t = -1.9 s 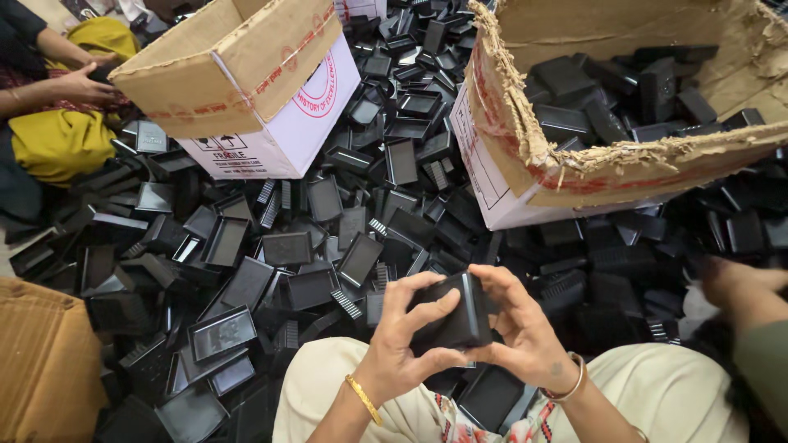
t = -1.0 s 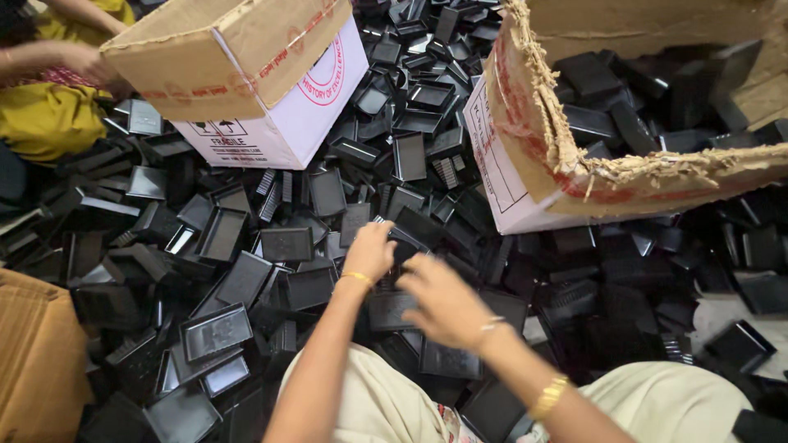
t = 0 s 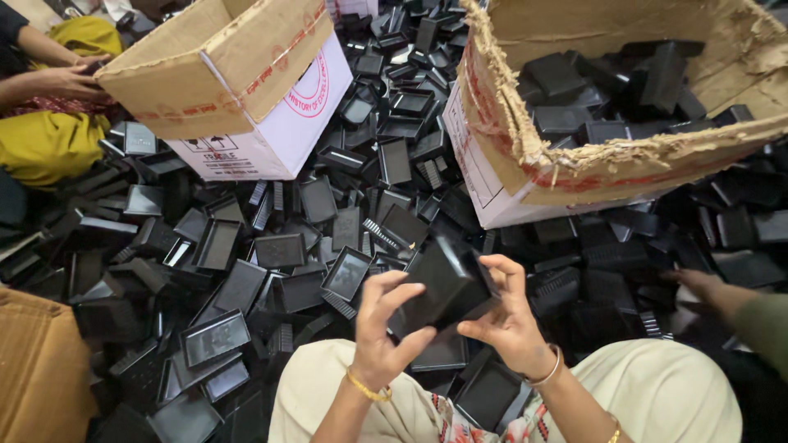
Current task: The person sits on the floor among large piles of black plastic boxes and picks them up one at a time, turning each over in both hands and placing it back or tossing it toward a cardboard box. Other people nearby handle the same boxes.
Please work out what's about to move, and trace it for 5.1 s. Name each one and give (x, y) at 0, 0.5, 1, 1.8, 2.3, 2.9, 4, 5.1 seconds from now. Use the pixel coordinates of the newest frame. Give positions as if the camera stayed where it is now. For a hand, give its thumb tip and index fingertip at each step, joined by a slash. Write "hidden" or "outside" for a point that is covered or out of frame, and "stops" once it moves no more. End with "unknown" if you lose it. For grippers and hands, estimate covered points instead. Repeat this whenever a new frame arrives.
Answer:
black plastic box: (443, 283) (441, 311) (449, 311) (644, 137) (699, 110) stops
black plastic box: hidden hidden hidden hidden (405, 274) (465, 297) (487, 306) hidden
left hand: (431, 332)/(417, 286) (427, 373)/(421, 325) (435, 371)/(428, 319) (398, 262)/(395, 235) (413, 283)/(399, 269) (460, 314)/(453, 273) (458, 325)/(449, 293) (291, 240)/(268, 226)
right hand: (461, 329)/(483, 258) (456, 354)/(485, 275) (465, 360)/(489, 280) (585, 166)/(623, 165) (450, 330)/(454, 324) (493, 327)/(502, 263) (513, 309)/(516, 279) (469, 300)/(485, 277)

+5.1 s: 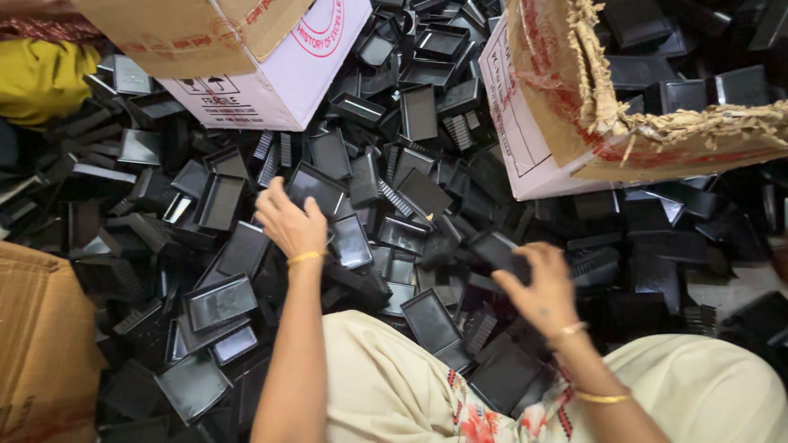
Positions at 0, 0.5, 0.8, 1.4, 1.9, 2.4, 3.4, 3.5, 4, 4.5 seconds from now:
black plastic box: (501, 255) (525, 282) (545, 289) (476, 317) (485, 319) (498, 305) hidden hidden hidden hidden
shiny black plastic box half: (220, 302) (220, 302) (220, 302) (220, 302) (220, 302) (220, 302) (220, 302) (220, 302) (240, 265) hidden
left hand: (307, 202)/(281, 186) (388, 260)/(381, 247) (381, 244)/(376, 235) (477, 304)/(478, 264) (497, 373)/(487, 299) (510, 382)/(496, 296) (274, 361)/(237, 347) (231, 420)/(190, 424) (219, 330)/(236, 350) (404, 188)/(373, 182)
right hand: (498, 276)/(518, 252) (529, 290)/(547, 264) (546, 299)/(567, 270) (494, 349)/(492, 274) (500, 359)/(524, 264) (529, 300)/(536, 246) (526, 219)/(543, 164) (474, 281)/(459, 232) (461, 312)/(444, 283) (499, 299)/(502, 255)

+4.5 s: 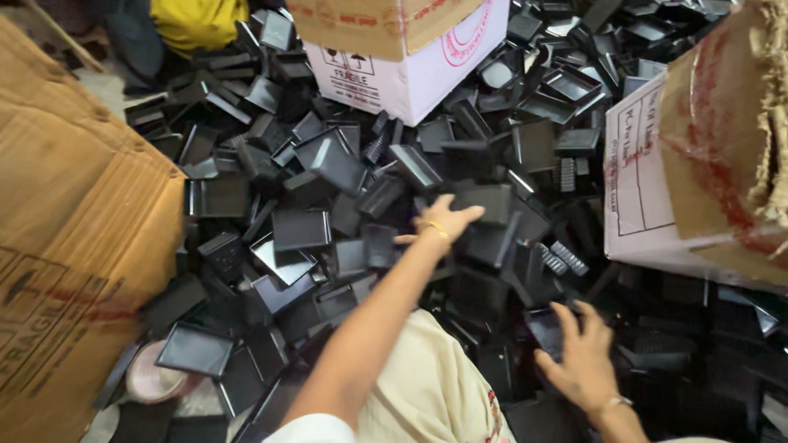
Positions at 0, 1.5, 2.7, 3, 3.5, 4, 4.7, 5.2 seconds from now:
black plastic box: (550, 332) (673, 379) (589, 363) (609, 363) (588, 373) (608, 372) (609, 348) hidden
left hand: (481, 213)/(449, 197) (476, 269)/(470, 230) (587, 434)/(606, 373) (589, 393)/(586, 330) (572, 403)/(564, 354) (578, 412)/(602, 371) (535, 358)/(545, 312) (448, 283)/(439, 269)
right hand: (539, 353)/(556, 311) (653, 393)/(733, 370) (618, 398)/(633, 322) (622, 373)/(643, 313) (611, 374)/(618, 323) (608, 405)/(653, 327) (689, 358)/(697, 333) (464, 335)/(478, 297)

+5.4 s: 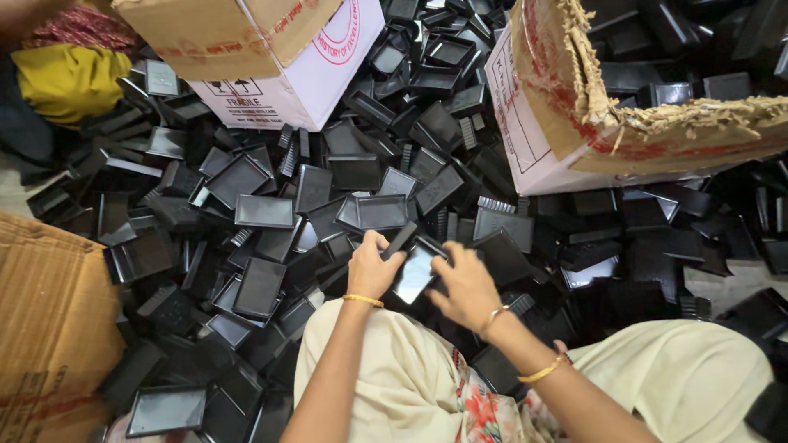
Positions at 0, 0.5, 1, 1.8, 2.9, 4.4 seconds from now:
black plastic box: (416, 273) (464, 289) (481, 297) (495, 324) (511, 290) hidden
left hand: (403, 255)/(386, 249) (451, 280)/(434, 260) (483, 322)/(465, 282) (490, 370)/(489, 329) (506, 343)/(490, 284) (378, 224)/(368, 192)
right hand: (430, 296)/(435, 270) (491, 322)/(488, 288) (517, 338)/(509, 283) (512, 379)/(563, 245) (536, 281)/(533, 239) (479, 331)/(466, 306)

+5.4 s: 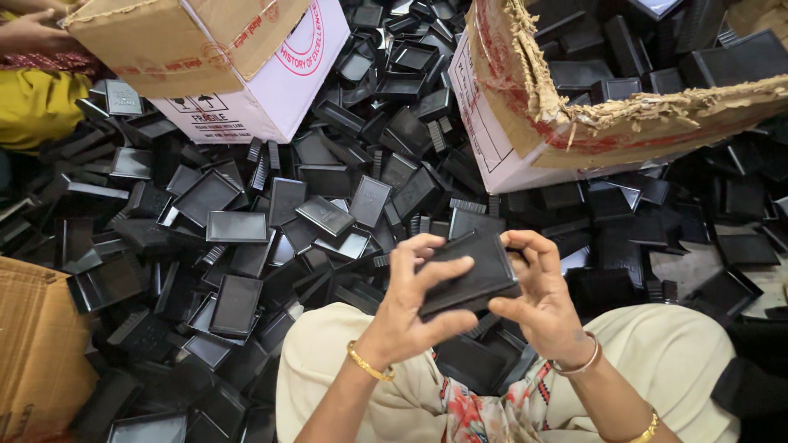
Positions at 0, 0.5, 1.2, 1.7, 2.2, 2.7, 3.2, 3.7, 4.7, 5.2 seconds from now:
black plastic box: (465, 273) (472, 293) (587, 155) (697, 24) (697, 24) (697, 24) (697, 24) (697, 24) hidden hidden
black plastic box: hidden hidden (423, 294) (478, 255) (459, 281) (458, 289) (462, 268) (589, 112) (681, 30) (681, 30)
black plastic box: hidden hidden hidden hidden hidden hidden hidden (442, 287) (449, 268) (461, 266)
left hand: (472, 326)/(460, 263) (460, 314)/(453, 274) (361, 249)/(375, 230) (408, 264)/(384, 235) (451, 334)/(445, 273) (461, 349)/(456, 283) (428, 295)/(421, 250) (395, 257)/(378, 222) (404, 249)/(416, 223) (464, 305)/(450, 250)
right hand: (491, 308)/(513, 233) (490, 303)/(491, 270) (453, 318)/(423, 289) (470, 299)/(487, 214) (462, 337)/(485, 227) (465, 341)/(485, 226) (472, 289)/(488, 219) (565, 157)/(594, 137) (475, 289)/(496, 232) (481, 296)/(486, 225)

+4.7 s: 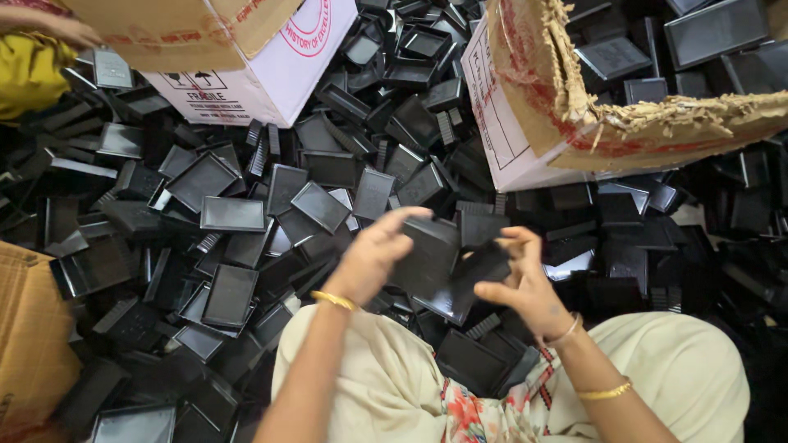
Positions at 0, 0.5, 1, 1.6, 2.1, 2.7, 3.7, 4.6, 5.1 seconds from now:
black plastic box: (453, 266) (468, 266) (473, 273) hidden hidden hidden hidden hidden hidden
black plastic box: hidden hidden hidden (478, 226) (492, 241) (458, 269) hidden hidden hidden
black plastic box: hidden hidden hidden hidden hidden hidden hidden (477, 248) (429, 306)
left hand: (409, 245)/(422, 219) (472, 308)/(460, 251) (466, 305)/(456, 259) (332, 220)/(349, 192) (318, 237)/(328, 204) (465, 314)/(459, 245) (341, 236)/(344, 199) (375, 305)/(370, 291) (436, 269)/(434, 254)
right hand: (479, 289)/(503, 232) (489, 299)/(496, 225) (493, 285)/(490, 236) (485, 244)/(478, 204) (484, 268)/(492, 221) (485, 296)/(483, 226) (524, 204)/(542, 183) (469, 277)/(492, 251) (451, 327)/(445, 250)

